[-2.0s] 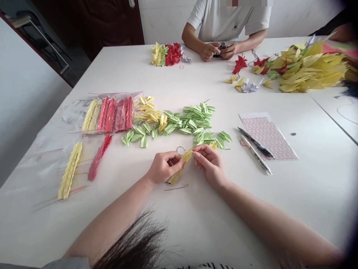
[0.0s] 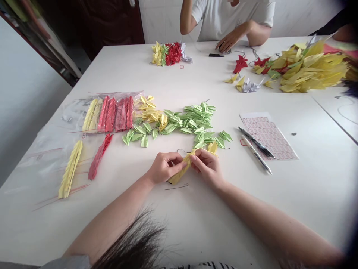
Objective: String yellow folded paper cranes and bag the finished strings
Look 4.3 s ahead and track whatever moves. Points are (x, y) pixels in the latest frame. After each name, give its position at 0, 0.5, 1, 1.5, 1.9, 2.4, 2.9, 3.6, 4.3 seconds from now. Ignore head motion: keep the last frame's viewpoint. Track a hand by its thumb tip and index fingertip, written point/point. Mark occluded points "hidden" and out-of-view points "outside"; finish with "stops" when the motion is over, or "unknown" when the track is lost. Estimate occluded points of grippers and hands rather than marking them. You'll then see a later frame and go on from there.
string of yellow paper cranes on black thread: (184, 166) (184, 166) (184, 169) (184, 169) (184, 170) (183, 147) (184, 152) (184, 153) (186, 155)
left hand: (188, 164)/(183, 168) (187, 162)/(181, 168) (191, 166)/(180, 170) (188, 166)/(181, 171) (189, 164)/(185, 169) (172, 144)/(171, 143) (174, 144)/(174, 147) (175, 145)/(175, 148) (174, 147)/(177, 156)
right hand: (191, 155)/(193, 163) (195, 150)/(194, 165) (186, 159)/(193, 166) (189, 154)/(198, 170) (190, 153)/(199, 170) (201, 147)/(193, 155) (185, 159)/(185, 146) (185, 160)/(185, 149) (185, 159)/(185, 151)

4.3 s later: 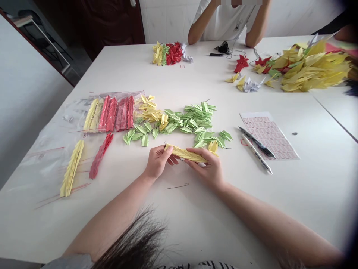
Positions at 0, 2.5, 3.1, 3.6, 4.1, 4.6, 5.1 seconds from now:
string of yellow paper cranes on black thread: (187, 155) (180, 162) (179, 156) stops
left hand: (175, 146)/(178, 155) (166, 148)/(167, 140) (174, 155)/(178, 147) (179, 156)/(181, 158) (198, 185)/(193, 186) (198, 184)/(192, 184) (197, 181)/(192, 182)

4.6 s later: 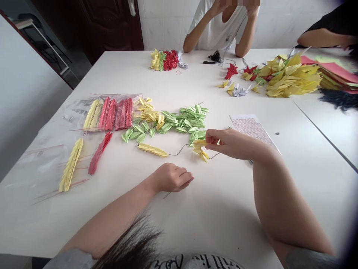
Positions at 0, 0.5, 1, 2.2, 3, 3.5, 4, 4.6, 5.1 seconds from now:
string of yellow paper cranes on black thread: (176, 154) (176, 154) (177, 153) (179, 149) (177, 145) (178, 143) (178, 145) (177, 146) (178, 149)
left hand: (192, 177)/(186, 178) (190, 175)/(186, 176) (183, 159)/(182, 146) (182, 149)/(177, 146) (180, 145)/(173, 143) (178, 147)/(176, 143) (181, 149)/(177, 147) (181, 149)/(175, 153) (182, 152)/(177, 157)
right hand: (206, 145)/(212, 146) (206, 145)/(212, 147) (202, 148)/(208, 149) (187, 151)/(189, 155) (178, 148)/(184, 145) (179, 146)/(183, 146) (181, 147)/(182, 145) (179, 149)/(179, 149) (181, 152)/(182, 155)

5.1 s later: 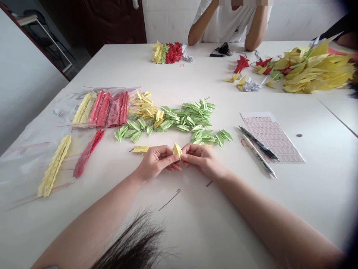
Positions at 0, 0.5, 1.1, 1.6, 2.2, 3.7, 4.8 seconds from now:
left hand: (181, 155)/(176, 161) (182, 156)/(172, 163) (184, 156)/(179, 158) (187, 161)/(176, 160) (180, 149)/(176, 162) (182, 157)/(178, 155) (181, 156)/(179, 159)

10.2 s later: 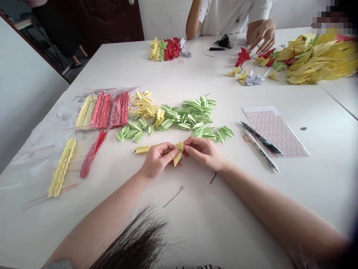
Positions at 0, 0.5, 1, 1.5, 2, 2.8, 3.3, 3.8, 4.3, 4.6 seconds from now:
string of yellow paper cranes on black thread: (178, 152) (179, 152) (180, 149) (182, 152) (182, 150) (179, 148) (174, 143) (177, 146) (178, 145) (178, 143)
left hand: (182, 150)/(180, 154) (183, 150)/(180, 152) (185, 157)/(181, 146) (182, 157)/(181, 144) (182, 155)/(180, 136) (177, 149)/(176, 138) (175, 143)/(172, 146) (179, 146)/(174, 151) (175, 150)/(175, 137) (175, 147)/(174, 144)
right hand: (183, 147)/(182, 152) (184, 146)/(184, 153) (184, 144)/(186, 151) (186, 147)/(190, 153) (185, 143)/(189, 146) (182, 146)/(182, 148) (181, 146)/(183, 144) (196, 135)/(195, 137) (185, 139)/(186, 141) (188, 136)/(191, 142)

